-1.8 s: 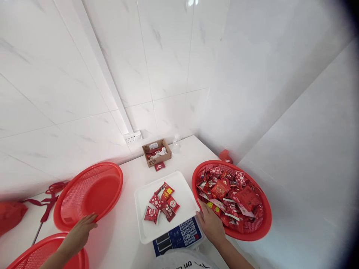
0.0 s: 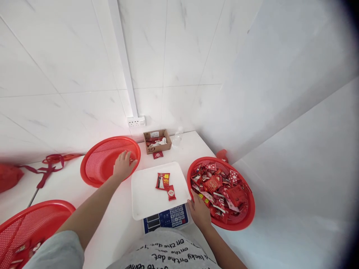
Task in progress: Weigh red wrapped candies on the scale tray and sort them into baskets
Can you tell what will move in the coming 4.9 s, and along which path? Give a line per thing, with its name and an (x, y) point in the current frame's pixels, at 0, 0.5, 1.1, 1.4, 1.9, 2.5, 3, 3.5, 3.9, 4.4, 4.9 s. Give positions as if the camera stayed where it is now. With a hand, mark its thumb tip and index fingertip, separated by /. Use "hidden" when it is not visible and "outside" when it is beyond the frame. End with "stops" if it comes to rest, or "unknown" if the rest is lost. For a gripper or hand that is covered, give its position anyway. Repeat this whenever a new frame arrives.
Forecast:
bunch of red and white candies: (131, 157) (121, 159) stops
bunch of red and yellow candies: (165, 184) (168, 183) (162, 185) (159, 188) (143, 172) (124, 167) stops
left hand: (136, 160)/(132, 152) (177, 197)/(175, 184) (165, 198)/(167, 188) (160, 198)/(165, 193) (142, 178)/(150, 173) (151, 184)/(151, 175) (158, 188)/(157, 179) (161, 193)/(159, 185) (169, 193)/(168, 186) (167, 194)/(167, 188) (161, 198)/(163, 192)
right hand: (191, 200)/(191, 190) (190, 200)/(191, 189) (190, 200)/(191, 189) (190, 200)/(191, 189) (191, 200)/(191, 189) (193, 191)/(188, 187) (196, 192)/(195, 180) (195, 180)/(191, 179) (197, 188)/(193, 186) (200, 199)/(193, 187) (198, 190)/(195, 187)

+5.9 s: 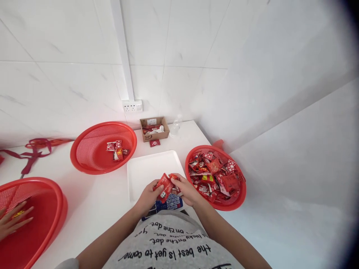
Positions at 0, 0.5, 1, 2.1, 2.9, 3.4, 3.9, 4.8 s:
large red packet with gold print: (164, 188) (160, 188) (153, 175) (150, 176) stops
small orange-red candy: (175, 179) (173, 181) (183, 173) (170, 172) stops
small red candy with white lettering: hidden hidden hidden hidden hidden hidden (179, 170) (163, 176)
left hand: (165, 184)/(167, 182) (164, 187)/(165, 185) (160, 187)/(159, 177) (172, 189)/(173, 175) (171, 188)/(172, 175) (170, 187)/(172, 175) (163, 195)/(167, 186) (158, 188)/(158, 174)
right hand: (170, 178)/(170, 177) (166, 185)/(169, 181) (182, 173)/(182, 171) (191, 176)/(189, 174) (190, 180)/(188, 176) unknown

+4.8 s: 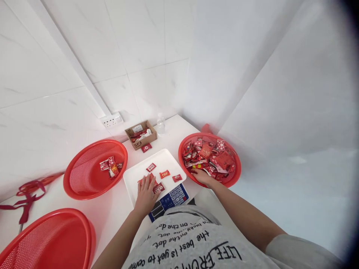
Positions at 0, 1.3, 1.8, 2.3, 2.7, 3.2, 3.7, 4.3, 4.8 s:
large red packet with gold print: (146, 183) (145, 181) (145, 183) (145, 183) (145, 183) (148, 182) (146, 177) (144, 174) (148, 171)
dark red candy packet: hidden hidden hidden hidden (189, 164) (169, 173) (169, 173) (160, 179) hidden
left hand: (159, 190)/(155, 178) (163, 178)/(157, 168) (162, 177)/(159, 168) (163, 178)/(159, 169) (158, 176)/(154, 166) (151, 186)/(145, 176) (164, 178)/(157, 167) (159, 182)/(160, 169) (164, 181)/(162, 171)
right hand: (192, 173)/(190, 170) (192, 173)/(189, 173) (189, 171)/(184, 164) unknown

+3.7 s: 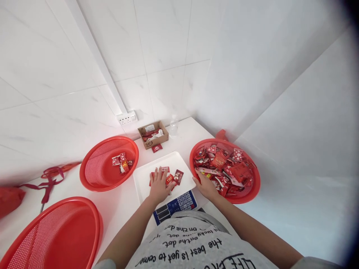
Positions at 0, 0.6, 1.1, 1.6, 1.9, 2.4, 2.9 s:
large red packet with gold print: (155, 178) (153, 174) (157, 172) (162, 172) (165, 172) (166, 175) (170, 175)
dark red candy packet: (178, 176) (169, 182) hidden hidden hidden hidden hidden
left hand: (173, 182)/(166, 169) (168, 185)/(170, 171) (173, 184)/(172, 174) (168, 178)/(163, 167) (172, 181)/(168, 170) (163, 180)/(157, 170) (172, 181)/(164, 170)

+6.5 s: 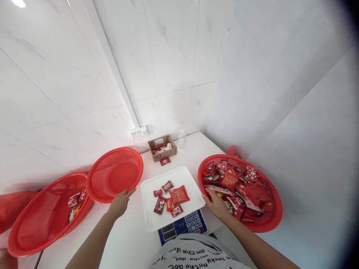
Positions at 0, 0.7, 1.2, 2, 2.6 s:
small orange-red candy: (169, 205) (169, 201) (157, 190) (133, 172) (133, 172)
small red candy with white lettering: (167, 186) (167, 186) (167, 186) (175, 183) hidden
left hand: (125, 198)/(134, 189) (175, 206)/(169, 188) (159, 186)/(157, 188) (187, 206)/(183, 186) (182, 198)/(181, 195)

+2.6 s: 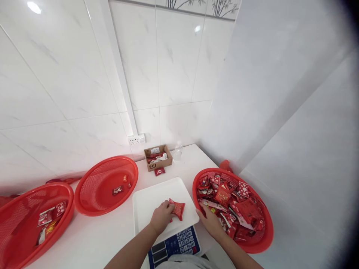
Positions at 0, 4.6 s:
left hand: (175, 212)/(174, 208) (131, 225)/(129, 210)
right hand: (198, 209)/(198, 203) (203, 200)/(201, 197)

